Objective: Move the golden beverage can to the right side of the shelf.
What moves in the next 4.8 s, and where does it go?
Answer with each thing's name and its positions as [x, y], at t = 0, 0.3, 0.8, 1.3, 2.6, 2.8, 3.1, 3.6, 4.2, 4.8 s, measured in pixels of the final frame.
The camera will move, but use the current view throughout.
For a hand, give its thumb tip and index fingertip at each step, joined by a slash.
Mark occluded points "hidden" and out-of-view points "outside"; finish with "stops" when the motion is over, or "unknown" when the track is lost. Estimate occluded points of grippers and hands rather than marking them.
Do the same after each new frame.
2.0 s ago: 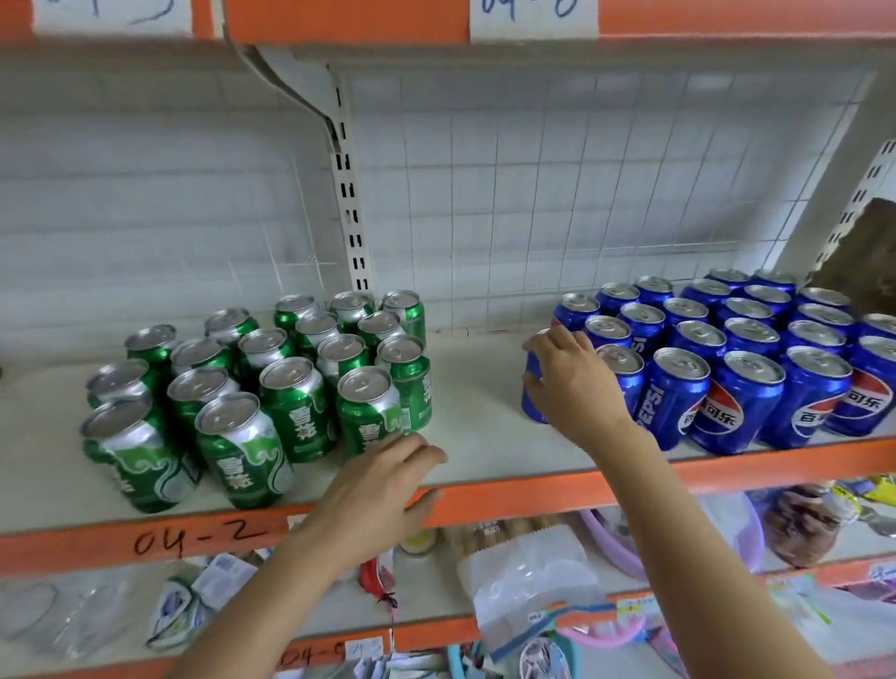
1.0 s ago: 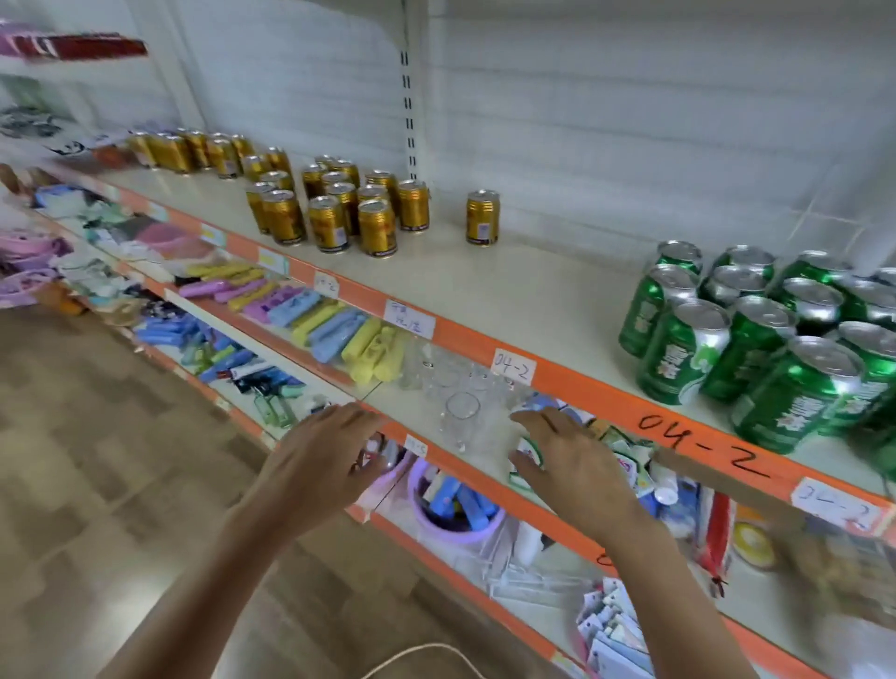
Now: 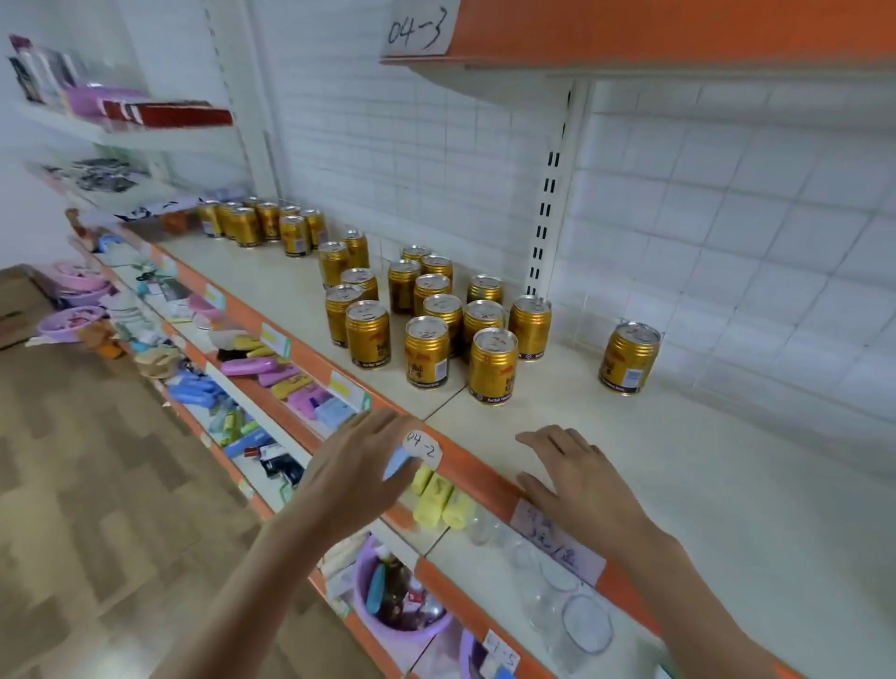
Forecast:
golden beverage can: [629, 357] [629, 357] [629, 357] [626, 364] [662, 363] stops
golden beverage can: [491, 365] [491, 365] [492, 370] [510, 366] [616, 348] stops
golden beverage can: [529, 328] [529, 328] [529, 328] [529, 328] [529, 328] [528, 328] [538, 352] [641, 411] [638, 401] [649, 391]
golden beverage can: [483, 318] [483, 318] [483, 318] [483, 318] [481, 331] [480, 333] [481, 332] [576, 370] [594, 371] [594, 371]
left hand: [417, 464]/[419, 429] [495, 364]/[502, 326] [506, 380]/[534, 335] [531, 374]/[539, 321] [492, 340]/[489, 304] [494, 341]/[484, 306] [496, 342]/[490, 314] [597, 383]/[577, 341] [554, 360]/[562, 333] [363, 334]/[361, 323]
right hand: [524, 488]/[520, 453] [557, 425]/[561, 391] [604, 385]/[632, 370] [606, 351]/[653, 348] [522, 341]/[552, 322] [508, 326]/[546, 320] [516, 349]/[550, 341] [614, 408]/[659, 385] [618, 403]/[648, 371] [429, 368]/[447, 344]

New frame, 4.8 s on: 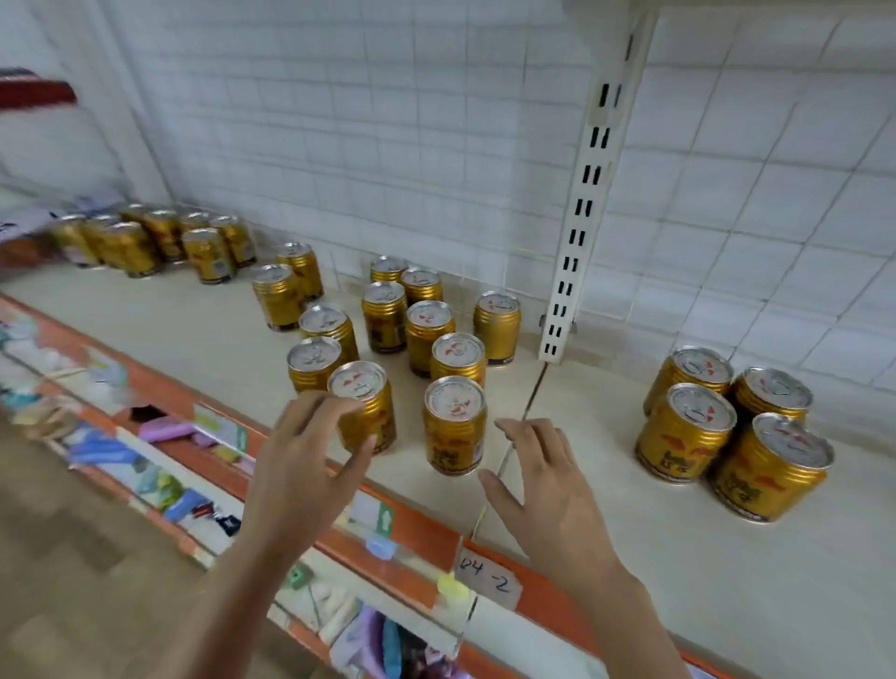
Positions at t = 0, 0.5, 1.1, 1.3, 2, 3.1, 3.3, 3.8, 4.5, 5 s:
golden beverage can: [455, 424] [451, 420] [727, 517] [775, 541] [742, 502] [724, 491] stops
golden beverage can: [363, 405] [362, 406] [613, 469] [656, 486] [648, 465] stops
golden beverage can: [458, 358] [458, 358] [458, 358] [458, 358] [458, 358] [458, 383] [514, 385] [620, 393] [631, 377] [631, 377]
golden beverage can: [312, 367] [312, 367] [312, 367] [312, 367] [312, 367] [324, 379] [352, 391] [534, 400] [571, 407] [571, 407]
left hand: [373, 433]/[361, 408] [388, 421]/[331, 386] [646, 521]/[601, 437] [690, 540]/[639, 451] [623, 488]/[588, 424] [342, 385]/[321, 321] [373, 393]/[351, 332] [561, 409]/[554, 342] [485, 412]/[496, 366] [313, 406]/[304, 367]
right hand: [482, 468]/[496, 422] [423, 449]/[471, 395] [661, 545]/[732, 496] [709, 561]/[781, 521] [720, 489]/[761, 455] [430, 378]/[469, 334] [488, 380]/[528, 340] [611, 372]/[640, 338] [562, 430]/[564, 383] [410, 416]/[431, 375]

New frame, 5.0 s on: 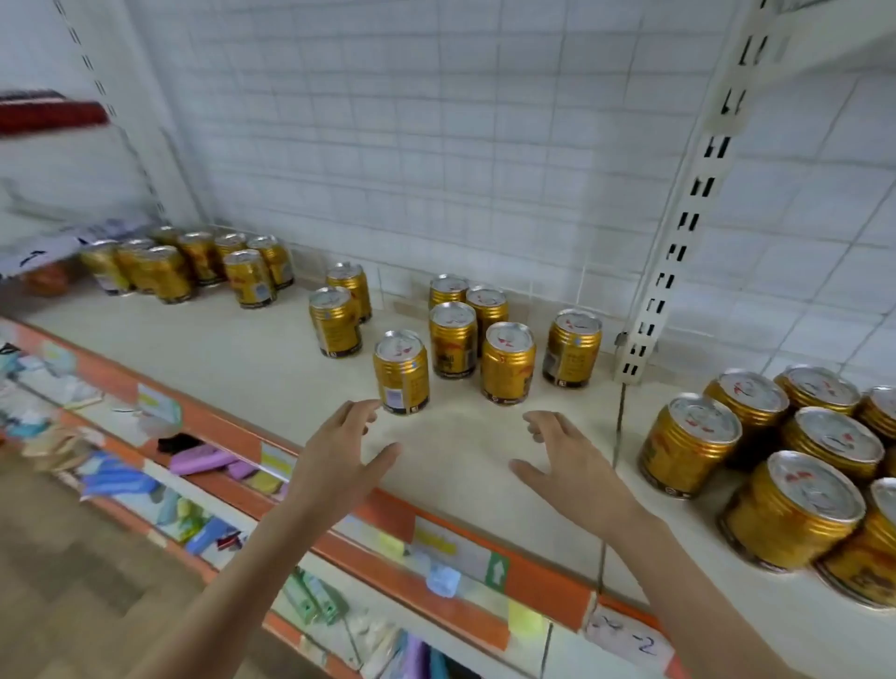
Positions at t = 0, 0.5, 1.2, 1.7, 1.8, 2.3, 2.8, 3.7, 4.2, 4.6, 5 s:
golden beverage can: [400, 371] [406, 372] [512, 466] [726, 547] [723, 541] [719, 525] stops
golden beverage can: [507, 361] [506, 363] [593, 484] outside [895, 628] [850, 595] [881, 603] stops
golden beverage can: [452, 339] [452, 339] [452, 339] [452, 339] [452, 339] [452, 339] [452, 339] [453, 338] [477, 359] [552, 406] [618, 440]
golden beverage can: [571, 347] [571, 347] [571, 347] [571, 347] [571, 347] [571, 347] [571, 347] [574, 350] [623, 388] [649, 389] [660, 379]
left hand: [399, 444]/[382, 400] [427, 380]/[394, 337] [529, 503]/[524, 430] [777, 611]/[763, 505] [775, 597]/[755, 494] [693, 541]/[677, 487] [458, 427]/[461, 394] [468, 343]/[449, 306] [496, 371]/[486, 324] [572, 424]/[566, 369] [639, 466]/[630, 398]
right hand: [507, 451]/[521, 405] [478, 358]/[532, 339] [548, 483]/[610, 446] [847, 614]/outside [835, 613]/outside [827, 557]/outside [530, 480]/[528, 444] [542, 340]/[607, 325] [590, 367]/[646, 351] [665, 359]/[686, 339] [640, 505]/[636, 485]

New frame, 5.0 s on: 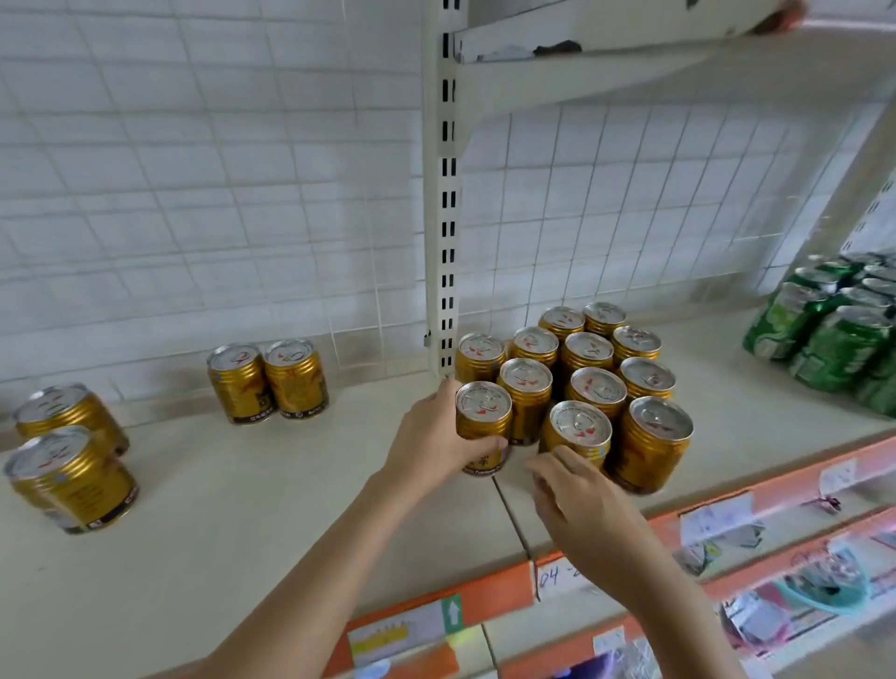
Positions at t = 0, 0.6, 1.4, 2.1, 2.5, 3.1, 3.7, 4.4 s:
golden beverage can: [483, 427] [476, 405] stops
golden beverage can: [70, 480] [70, 480] [82, 474] [246, 496] [479, 493] [521, 467] [524, 468] [517, 447]
golden beverage can: [295, 378] [295, 378] [294, 378] [394, 481] [584, 493] [745, 461] [711, 425] hidden
left hand: [507, 438]/[471, 388] [230, 566]/[217, 521] [107, 476]/[52, 446] [288, 505]/[234, 425] [517, 517]/[483, 440] [552, 484]/[505, 411] [551, 483]/[505, 406] [240, 484]/[224, 453]
right hand: [531, 470]/[517, 456] [376, 542]/[366, 498] [262, 386]/[308, 335] [361, 498]/[405, 437] [545, 506]/[602, 446] [711, 458]/[755, 412] [703, 413]/[721, 373] [349, 425]/[338, 389]

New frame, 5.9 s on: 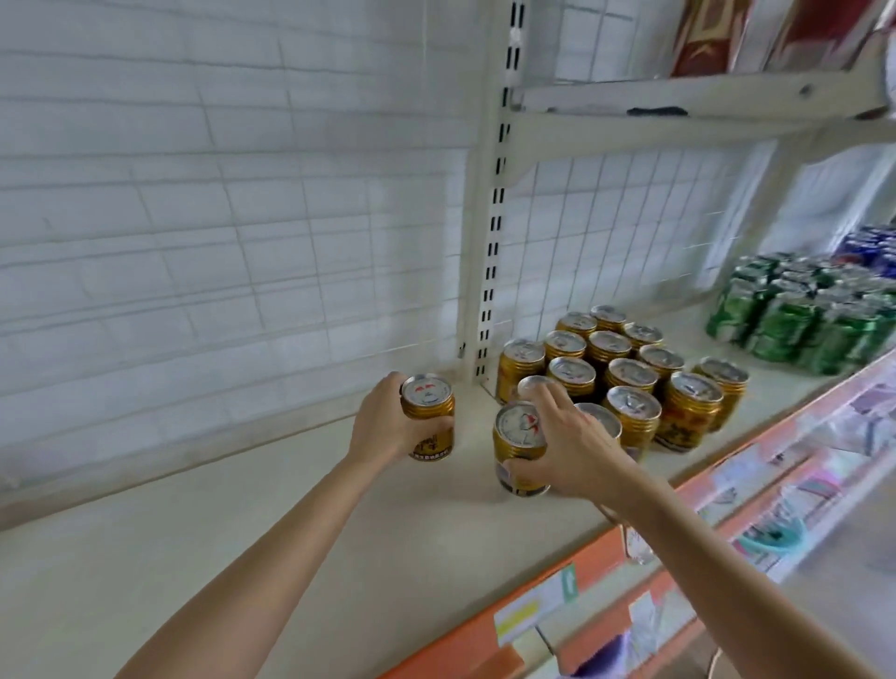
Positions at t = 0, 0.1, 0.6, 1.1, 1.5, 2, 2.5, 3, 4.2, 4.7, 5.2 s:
golden beverage can: [427, 416] [456, 411] [476, 390] stops
golden beverage can: hidden hidden hidden outside outside outside outside [192, 626] [462, 431] stops
golden beverage can: outside outside outside outside outside outside outside [373, 600] [579, 482] [577, 468] [581, 459]
left hand: [457, 419]/[423, 389] [483, 414]/[449, 384] [449, 422]/[436, 388] [66, 667]/[57, 617] outside outside outside [241, 654]/[185, 563] [462, 474]/[440, 434] [393, 532]/[389, 495] [376, 536]/[377, 487]
right hand: [497, 462]/[515, 390] [504, 468]/[520, 393] [487, 466]/[483, 417] [241, 603]/[215, 566] outside outside outside [319, 647]/[372, 569] [561, 496]/[620, 449] [553, 499]/[611, 453] [497, 504]/[513, 480]

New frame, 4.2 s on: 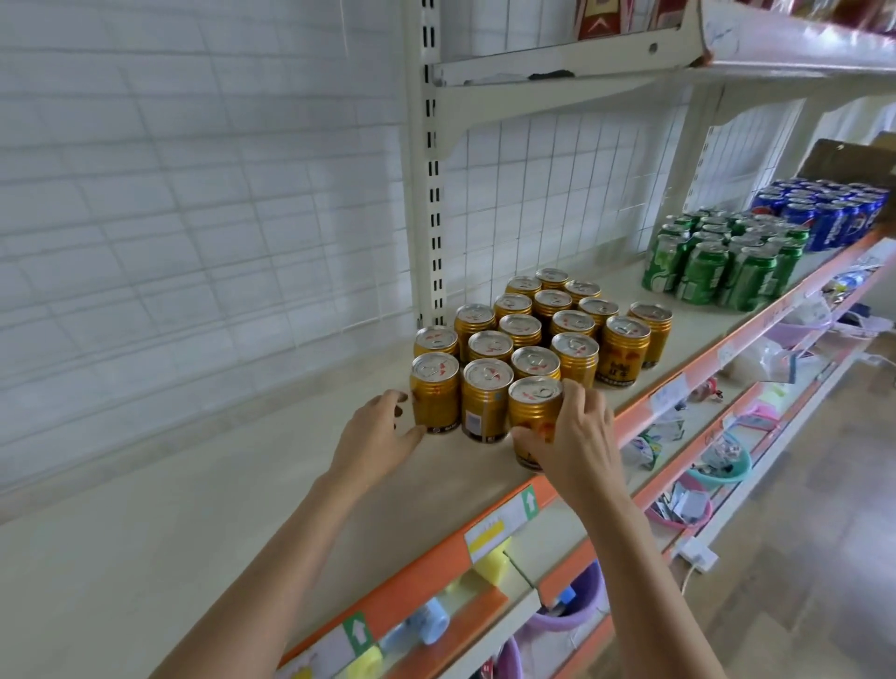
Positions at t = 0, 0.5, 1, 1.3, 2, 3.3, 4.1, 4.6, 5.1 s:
golden beverage can: [533, 419] [532, 409] [532, 398] [530, 410] [530, 410] [530, 410] [530, 410] hidden hidden
golden beverage can: outside outside outside outside outside [121, 568] [419, 433] [408, 436] hidden
golden beverage can: outside outside outside outside outside [300, 518] [473, 439] [465, 453] hidden
left hand: [427, 422]/[404, 392] [367, 476]/[360, 447] [351, 479]/[348, 439] [165, 583]/[170, 531] outside [174, 568]/[136, 488] [410, 453]/[390, 405] outside outside
right hand: [514, 426]/[561, 379] [509, 431]/[555, 385] [457, 438]/[470, 415] [265, 524]/[258, 492] outside [266, 546]/[315, 485] [456, 449]/[478, 409] [237, 635]/[239, 584] outside

